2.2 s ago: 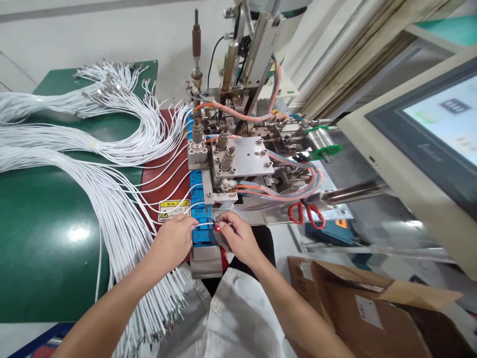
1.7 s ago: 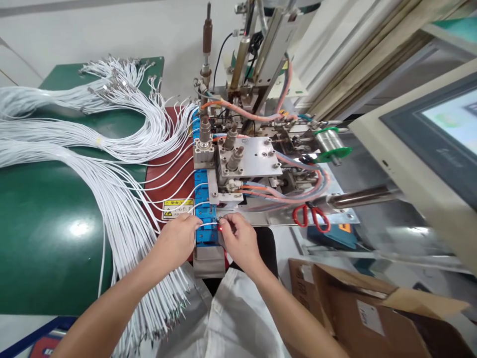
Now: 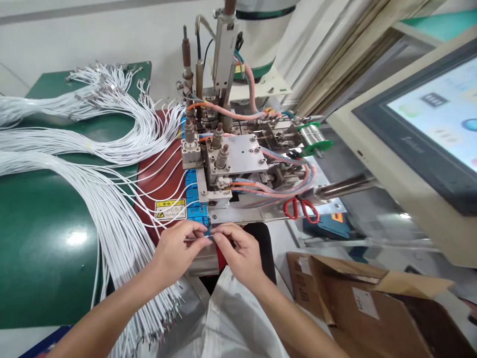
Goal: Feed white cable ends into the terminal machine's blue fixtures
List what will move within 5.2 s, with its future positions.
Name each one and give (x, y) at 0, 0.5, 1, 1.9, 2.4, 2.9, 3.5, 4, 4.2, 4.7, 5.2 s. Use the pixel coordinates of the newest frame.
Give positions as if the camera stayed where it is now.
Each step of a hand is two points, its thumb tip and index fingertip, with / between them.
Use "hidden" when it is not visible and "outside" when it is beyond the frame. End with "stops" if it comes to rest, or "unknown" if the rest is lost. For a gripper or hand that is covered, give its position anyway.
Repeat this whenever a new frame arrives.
white cable: (197, 237) (199, 232) (195, 231) (194, 231) (197, 229) (196, 230) (197, 225) (197, 223) (197, 223) (197, 223) (192, 212)
left hand: (207, 237)/(206, 231) (200, 232)/(206, 228) (198, 230)/(203, 231) (199, 233)/(204, 235) (197, 230)/(202, 218) (198, 230)/(201, 219) (189, 224)/(197, 224) (189, 223)/(195, 225) (188, 222)/(195, 224) (187, 225)/(194, 226) (186, 228)/(194, 217)
right hand: (217, 235)/(212, 237) (218, 224)/(211, 225) (208, 227)/(206, 230) (209, 226)/(206, 233) (210, 225)/(206, 226) (210, 226)/(207, 230) (216, 222)/(214, 227) (216, 223)/(214, 227) (215, 222)/(214, 228) (213, 214)/(215, 228) (226, 209)/(222, 220)

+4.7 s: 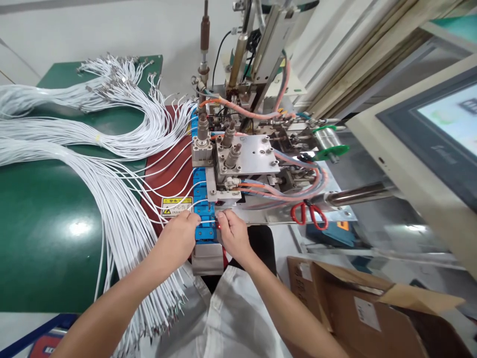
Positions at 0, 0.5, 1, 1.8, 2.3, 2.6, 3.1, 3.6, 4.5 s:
white cable: (203, 222) (199, 210) (191, 206) stops
white cable: hidden hidden (168, 229) (209, 235) (208, 231) (206, 230) (207, 232) (209, 225) (208, 223)
left hand: (193, 222)/(200, 224) (192, 225)/(200, 216) (199, 267)/(193, 276) (214, 235)/(220, 231) (211, 230)/(215, 231) (210, 229)/(214, 231) (211, 233)/(216, 238) (209, 228)/(213, 220) (199, 224)/(208, 224)
right hand: (219, 213)/(221, 227) (235, 209)/(229, 220) (245, 218)/(239, 232) (228, 232)/(223, 236) (221, 228)/(217, 231) (219, 228)/(214, 229) (222, 229)/(218, 235) (221, 227)/(216, 228) (225, 221)/(222, 227)

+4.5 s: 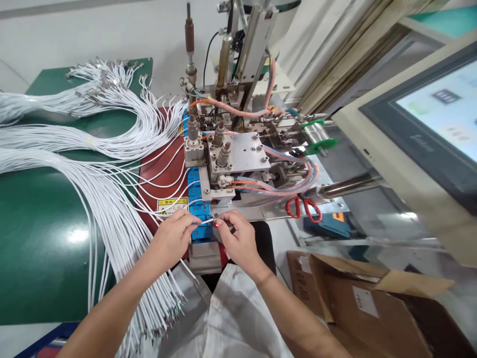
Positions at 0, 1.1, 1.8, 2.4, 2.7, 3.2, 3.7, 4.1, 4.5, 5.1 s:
white cable: (203, 223) (200, 221) (185, 207) stops
white cable: hidden hidden (165, 233) (206, 234) (206, 234) (205, 237) (204, 232) stops
left hand: (194, 224)/(204, 224) (191, 222)/(197, 224) (188, 267)/(185, 268) (211, 236)/(217, 230) (208, 233)/(214, 236) (214, 240)/(212, 240) (209, 232)/(209, 229) (206, 231)/(209, 230) (206, 232)/(209, 228) (204, 229)/(207, 231)
right hand: (221, 220)/(218, 226) (216, 213)/(220, 228) (243, 211)/(237, 226) (224, 231)/(221, 235) (219, 229)/(218, 235) (219, 232)/(217, 241) (217, 229)/(213, 230) (217, 227)/(214, 231) (216, 227)/(215, 232) (212, 228)/(210, 231)

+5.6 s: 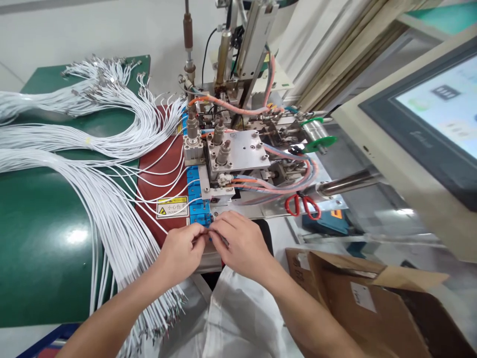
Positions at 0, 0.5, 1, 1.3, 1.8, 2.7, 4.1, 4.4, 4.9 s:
white cable: (201, 232) (202, 228) (199, 228) (201, 228) (203, 228) (204, 227) (204, 227) (204, 226) (201, 221)
left hand: (205, 235)/(208, 241) (204, 229)/(205, 231) (203, 230)/(209, 230) (203, 228)/(208, 229) (204, 227)/(209, 216) (205, 229)/(212, 216) (204, 228)/(209, 217) (201, 228)/(205, 224) (192, 220)/(198, 221)
right hand: (213, 229)/(210, 235) (214, 226)/(211, 227) (212, 225)/(208, 227) (214, 225)/(210, 227) (214, 224)/(212, 225) (216, 225)/(213, 226) (215, 226)/(214, 232) (217, 221)/(217, 228) (217, 218)/(217, 225)

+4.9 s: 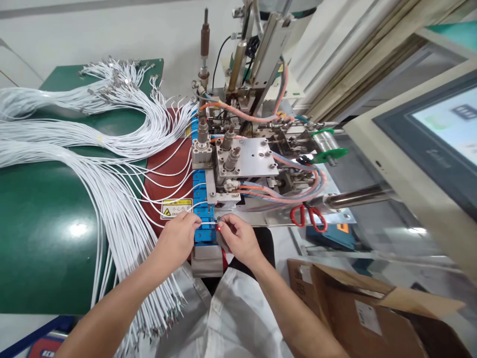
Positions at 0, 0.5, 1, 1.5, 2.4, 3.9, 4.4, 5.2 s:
white cable: (204, 224) (204, 222) (203, 224) (203, 224) (204, 226) (190, 210) stops
white cable: hidden hidden hidden hidden hidden (198, 250) (198, 252) (210, 247)
large bundle of white cables: (106, 190) (106, 190) (106, 190) (106, 190) (106, 190) (106, 190) (107, 193) (117, 194)
left hand: (196, 222)/(202, 224) (194, 222)/(202, 225) (196, 223)/(202, 225) (195, 225)/(200, 226) (195, 229)/(212, 224) (189, 241)/(193, 228) (114, 189)/(102, 178) (212, 257)/(220, 248)
right hand: (220, 223)/(220, 229) (223, 219)/(220, 224) (220, 220)/(219, 225) (220, 217)/(221, 230) (219, 215)/(224, 229) (216, 252)/(209, 252) (218, 255)/(211, 256) (223, 243)/(218, 240)

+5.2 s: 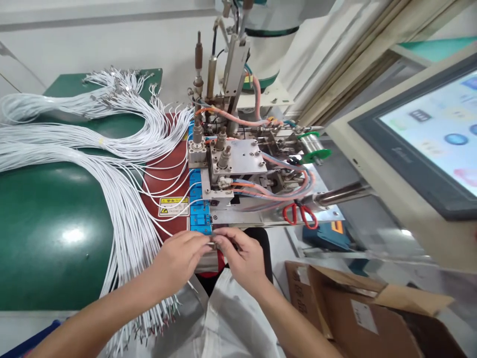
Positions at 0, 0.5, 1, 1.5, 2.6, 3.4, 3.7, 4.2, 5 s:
white cable: (205, 240) (202, 236) (205, 231) (201, 230) (198, 231) (198, 230) (202, 229) (201, 220) (200, 220)
left hand: (207, 248)/(214, 241) (216, 246)/(213, 237) (204, 233)/(208, 226) (203, 230)/(208, 233) (202, 233)/(206, 238) (201, 231)/(206, 219) (200, 231)/(203, 214) (191, 220)/(200, 220) (189, 222)/(200, 222)
right hand: (217, 236)/(212, 233) (215, 233)/(212, 238) (218, 225)/(211, 231) (213, 228)/(209, 231) (212, 228)/(208, 233) (209, 224)/(207, 231) (217, 223)/(214, 228) (217, 219)/(214, 224) (216, 215)/(215, 221)

